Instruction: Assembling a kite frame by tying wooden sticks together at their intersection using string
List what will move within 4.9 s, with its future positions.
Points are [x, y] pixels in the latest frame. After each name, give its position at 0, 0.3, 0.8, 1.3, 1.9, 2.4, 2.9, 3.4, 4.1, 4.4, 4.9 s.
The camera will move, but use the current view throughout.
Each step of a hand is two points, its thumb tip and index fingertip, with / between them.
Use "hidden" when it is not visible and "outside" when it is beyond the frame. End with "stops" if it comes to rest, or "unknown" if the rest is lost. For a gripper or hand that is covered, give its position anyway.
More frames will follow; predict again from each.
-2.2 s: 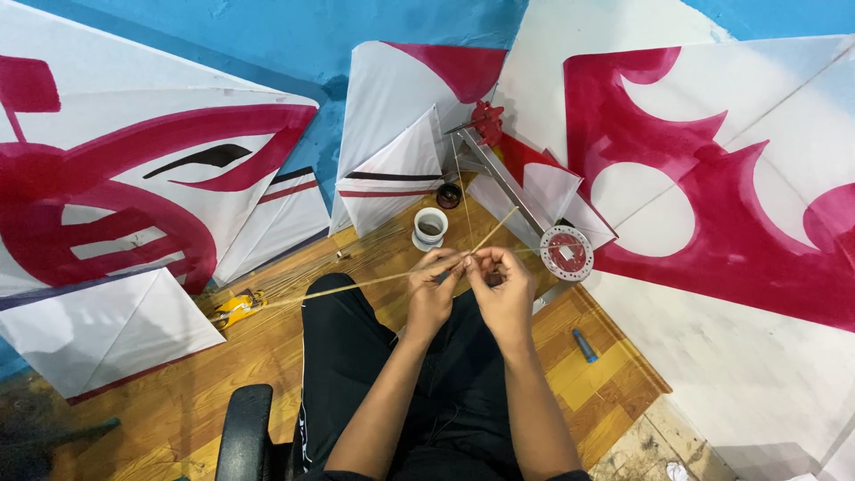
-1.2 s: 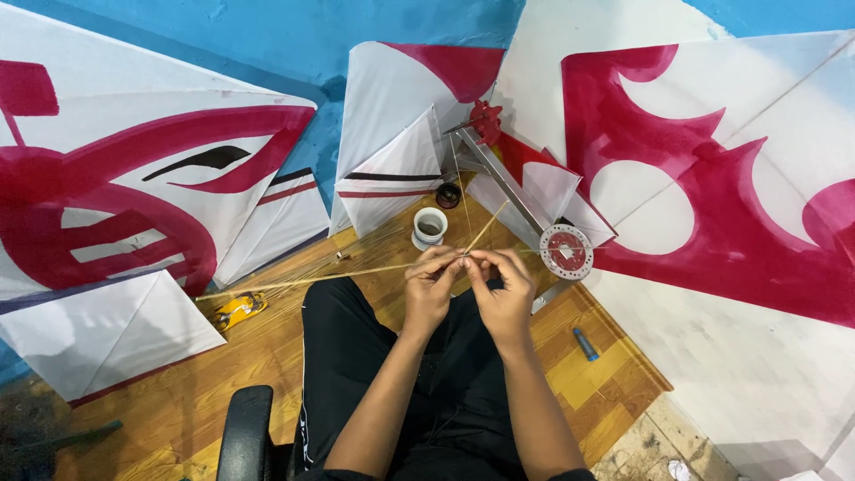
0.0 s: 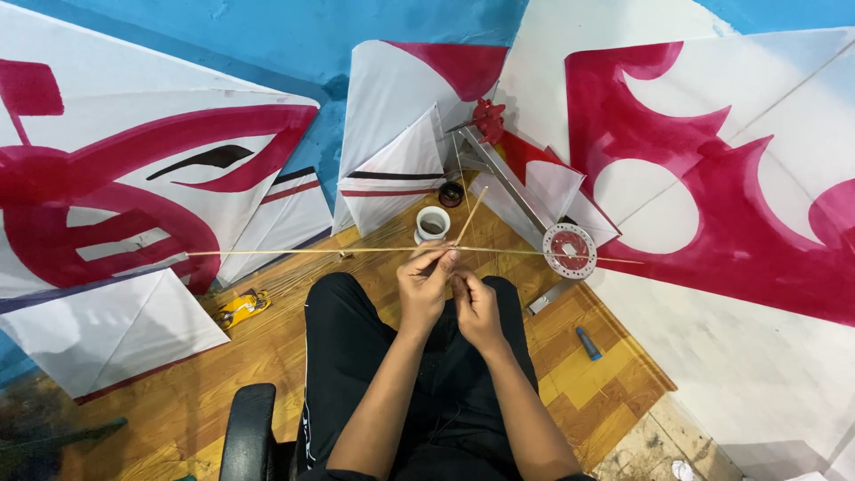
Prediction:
right hand: [454, 277]/[440, 282] [451, 278]/[444, 287] [448, 289]/[438, 291] [443, 301]/[436, 304] [444, 308]/[438, 312] [463, 274]/[449, 266] [463, 285]/[448, 280] [454, 298]/[438, 304] [472, 291]/[452, 290] [457, 295]/[445, 289] [453, 302]/[440, 291]

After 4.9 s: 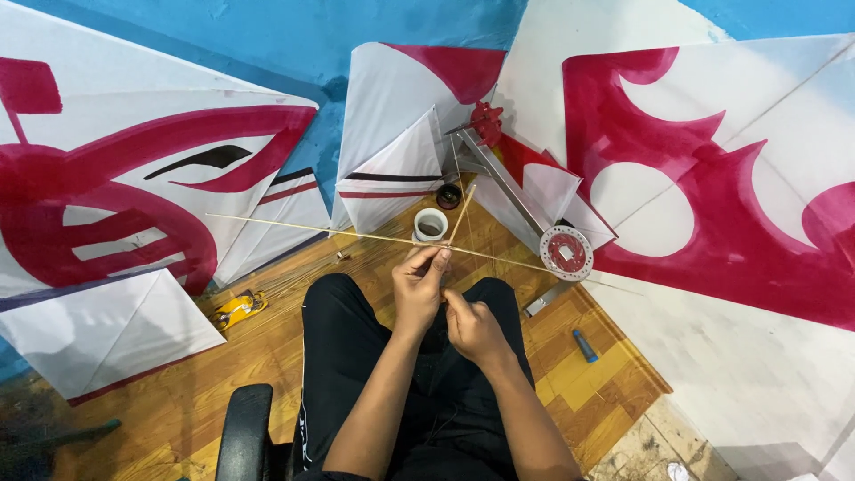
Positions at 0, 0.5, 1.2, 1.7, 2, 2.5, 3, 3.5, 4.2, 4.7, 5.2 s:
right hand: [452, 303]/[440, 292] [454, 301]/[444, 298] [455, 294]/[456, 267] [468, 254]/[459, 248] [470, 257]/[460, 250] [465, 263]/[457, 264] [455, 272]/[443, 270] [482, 271]/[465, 244] [453, 267]/[458, 300] [451, 270]/[466, 304] [455, 270]/[469, 303]

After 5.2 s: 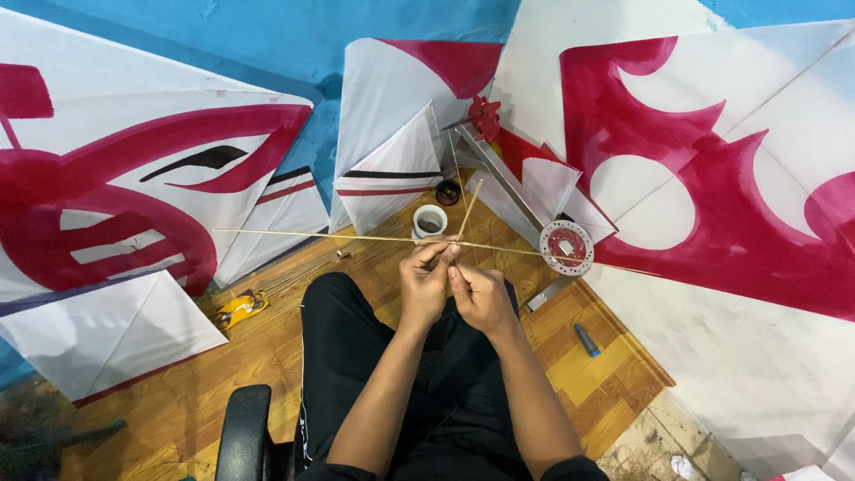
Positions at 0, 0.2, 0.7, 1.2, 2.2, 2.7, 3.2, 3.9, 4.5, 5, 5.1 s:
crossed bamboo stick kite frame: [456, 243] [456, 242] [457, 241] [412, 209] [400, 65] [404, 119] [421, 131] [428, 133] [435, 119] [524, 71] [517, 81]
left hand: [461, 246]/[462, 246] [460, 246]/[461, 247] [461, 245]/[462, 246] [413, 212]/[421, 219] [404, 76]/[389, 60] [404, 119]/[394, 113] [417, 128]/[412, 123] [421, 132]/[419, 127] [429, 119]/[426, 111] [438, 92]/[433, 75] [440, 99]/[430, 74]
right hand: [452, 263]/[467, 296] [452, 262]/[467, 296] [452, 261]/[465, 295] [426, 302]/[411, 298] [438, 255]/[446, 210] [423, 257]/[412, 262] [433, 257]/[425, 270] [440, 247]/[436, 268] [439, 245]/[433, 266] [445, 228]/[434, 238] [447, 230]/[437, 239]

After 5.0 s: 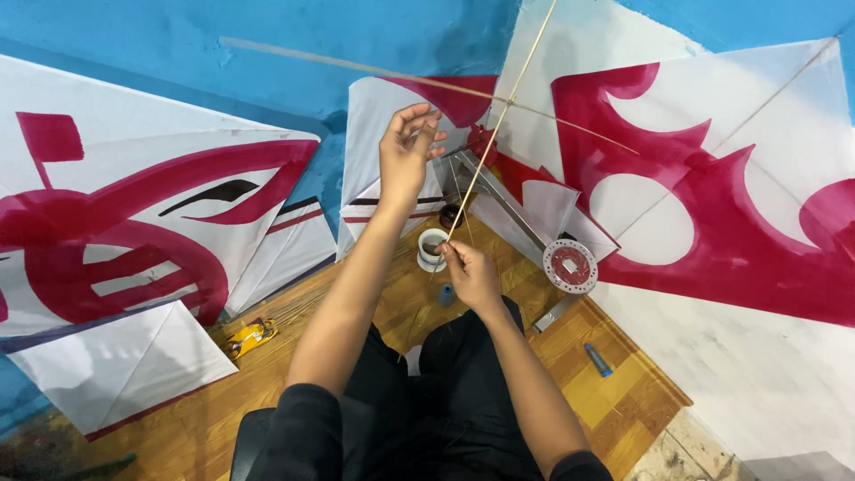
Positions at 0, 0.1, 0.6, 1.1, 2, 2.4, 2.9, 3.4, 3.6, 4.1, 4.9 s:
crossed bamboo stick kite frame: [509, 103] [504, 112] [443, 180] [438, 193] [432, 191] [433, 194] [439, 178] [444, 175] stops
left hand: [432, 124]/[427, 110] [434, 131]/[424, 109] [433, 180]/[437, 172] [429, 192]/[434, 187] [423, 189]/[425, 184] [341, 198]/[344, 200] [347, 182]/[348, 171] [355, 180]/[363, 178] stops
right hand: [444, 247]/[434, 257] [446, 250]/[438, 258] [428, 287]/[425, 301] [426, 300]/[420, 303] [516, 200]/[508, 184] [527, 200]/[516, 177] [538, 183]/[525, 165] [539, 176]/[528, 164] [538, 178]/[526, 169] stops

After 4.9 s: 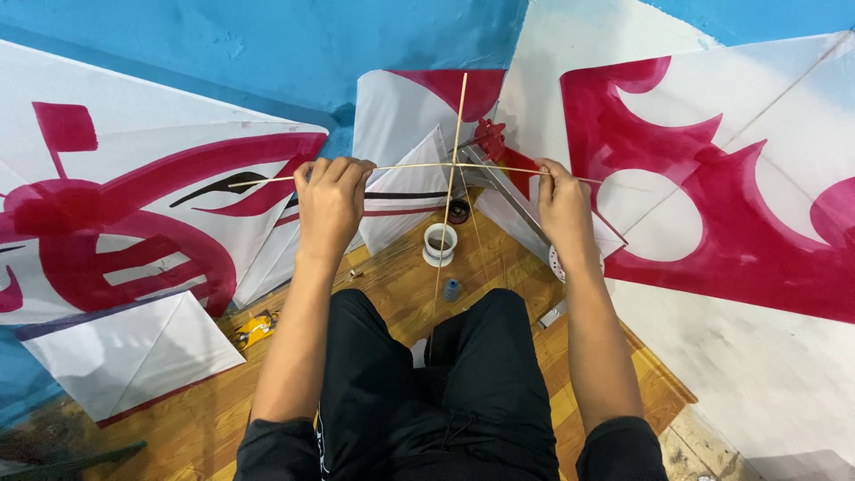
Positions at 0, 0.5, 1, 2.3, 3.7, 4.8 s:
crossed bamboo stick kite frame: [454, 164] [452, 155] [451, 157] [431, 133] [272, 146] [248, 174]
left hand: [369, 167]/[374, 169] [371, 182]/[369, 154] [374, 193]/[372, 162] [369, 162]/[366, 121] [378, 165]/[392, 163] [452, 231]/[447, 228]
right hand: [543, 174]/[532, 165] [529, 187]/[520, 173] [529, 187]/[521, 173] [519, 177]/[513, 157] [500, 196]/[492, 190] [462, 222]/[457, 215]

